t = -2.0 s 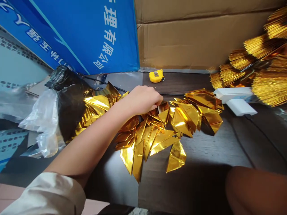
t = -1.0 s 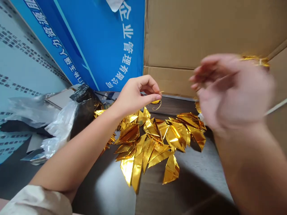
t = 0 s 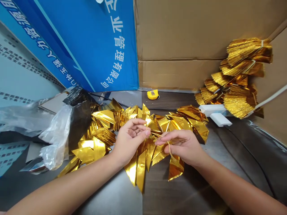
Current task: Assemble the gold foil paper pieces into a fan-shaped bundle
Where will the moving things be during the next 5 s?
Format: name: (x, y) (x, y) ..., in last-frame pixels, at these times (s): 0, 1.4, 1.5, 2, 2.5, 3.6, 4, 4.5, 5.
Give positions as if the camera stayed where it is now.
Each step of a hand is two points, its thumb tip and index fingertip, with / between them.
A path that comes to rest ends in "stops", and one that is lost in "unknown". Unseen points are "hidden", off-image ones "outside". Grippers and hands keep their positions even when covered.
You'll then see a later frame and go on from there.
thin yellow rubber band: (163, 140) (156, 139) (156, 139) (154, 137) (152, 138) (155, 143) (155, 143) (156, 145) (153, 145)
left hand: (151, 132)/(145, 125) (153, 137)/(155, 137) (154, 138)/(155, 137) (155, 139)/(153, 140) (155, 140)/(146, 137) (154, 141)/(154, 142) (154, 142)/(154, 143) (154, 140)/(153, 140) (150, 139)/(152, 142)
right hand: (164, 147)/(162, 140) (155, 133)/(155, 136) (155, 133)/(155, 135) (153, 134)/(154, 134) (152, 137)/(151, 137) (152, 142)/(154, 143) (152, 141)/(154, 144) (152, 137)/(155, 143) (150, 138)/(154, 144)

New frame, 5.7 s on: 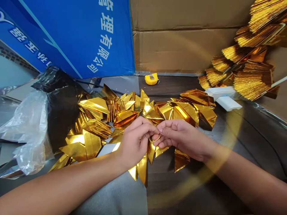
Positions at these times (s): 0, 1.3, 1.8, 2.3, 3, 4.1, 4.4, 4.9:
thin yellow rubber band: (157, 136) (157, 128) (156, 127) (156, 128) (156, 128) (154, 124) stops
left hand: (149, 130)/(158, 134) (157, 130)/(155, 127) (154, 129)/(154, 125) (154, 128)/(155, 125) (154, 127)/(153, 128) (152, 121)/(151, 124) (152, 119)/(150, 123) (153, 117)/(150, 123)
right hand: (155, 129)/(157, 134) (159, 126)/(155, 130) (159, 126)/(154, 129) (158, 127)/(157, 130) (158, 126)/(158, 127) (162, 122)/(156, 127) (161, 121)/(157, 126) (160, 122)/(159, 124)

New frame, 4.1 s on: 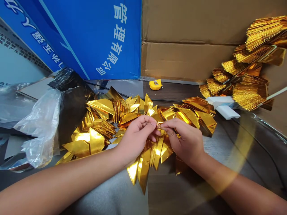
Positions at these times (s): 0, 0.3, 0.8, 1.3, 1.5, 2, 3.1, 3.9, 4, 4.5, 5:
left hand: (157, 123)/(156, 126) (158, 121)/(155, 125) (158, 120)/(155, 125) (161, 121)/(155, 128) (157, 120)/(153, 127) (150, 119)/(149, 125) (159, 126)/(156, 132) stops
right hand: (166, 125)/(160, 129) (166, 124)/(161, 129) (164, 125)/(163, 127) (165, 123)/(167, 126) (165, 122)/(167, 127) (170, 119)/(171, 124) (162, 123)/(162, 127) (161, 125)/(161, 128) (161, 125)/(162, 129) (164, 124)/(166, 130) (165, 122)/(162, 127)

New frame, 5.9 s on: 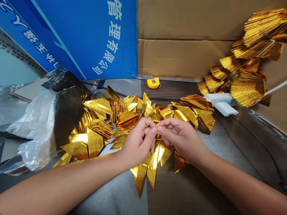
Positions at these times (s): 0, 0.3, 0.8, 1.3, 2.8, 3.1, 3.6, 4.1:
thin yellow rubber band: (157, 130) (160, 133) (161, 135) (160, 135) (160, 134) (158, 134) (158, 135) (159, 133)
left hand: (158, 129)/(155, 132) (160, 132)/(157, 134) (164, 133)/(159, 133) (164, 135)/(158, 134) (159, 137)/(158, 136) (158, 136)/(157, 137) (158, 134)/(156, 136) (160, 135)/(159, 131)
right hand: (156, 129)/(157, 129) (158, 132)/(161, 129) (159, 135)/(165, 130) (158, 138)/(165, 132) (159, 136)/(165, 132) (158, 137)/(164, 132) (157, 134)/(163, 131) (158, 131)/(164, 129)

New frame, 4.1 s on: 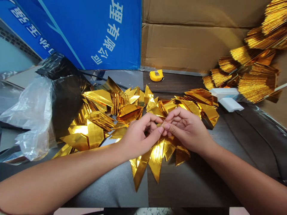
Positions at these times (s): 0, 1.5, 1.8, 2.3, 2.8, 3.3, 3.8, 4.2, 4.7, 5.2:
left hand: (163, 128)/(162, 124) (159, 126)/(159, 127) (156, 124)/(154, 126) (153, 120)/(150, 122) (151, 117)/(148, 120) (158, 124)/(155, 127) (152, 118)/(150, 122) (151, 119)/(151, 123) (152, 116)/(150, 120) (153, 118)/(151, 119)
right hand: (161, 124)/(167, 122) (160, 125)/(167, 119) (162, 122)/(169, 116) (166, 117)/(169, 113) (169, 116)/(172, 113) (166, 122)/(168, 125) (174, 125)/(179, 130) (163, 124)/(163, 129) (163, 121)/(165, 125) (163, 119)/(165, 124)

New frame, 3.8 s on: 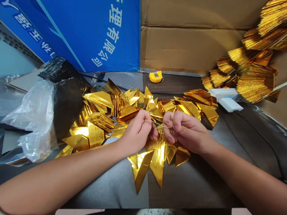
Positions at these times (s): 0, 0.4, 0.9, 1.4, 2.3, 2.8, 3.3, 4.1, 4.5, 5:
thin yellow rubber band: (160, 126) (158, 127) (159, 126) (160, 126) (158, 127) (161, 130) (162, 131) (162, 127) stops
left hand: (151, 119)/(150, 123) (151, 120)/(151, 124) (151, 117)/(150, 121) (153, 119)/(151, 120) (155, 121)/(152, 124) (158, 126)/(156, 129) (160, 129)/(159, 130) (164, 128)/(159, 127) (162, 128)/(162, 123) (160, 127)/(164, 124)
right hand: (173, 126)/(178, 131) (162, 124)/(163, 130) (162, 122)/(164, 126) (162, 120)/(165, 125) (162, 123)/(164, 127) (159, 126)/(161, 124) (160, 127)/(162, 124) (162, 124)/(161, 124) (160, 130)/(164, 121) (161, 129)/(163, 121)

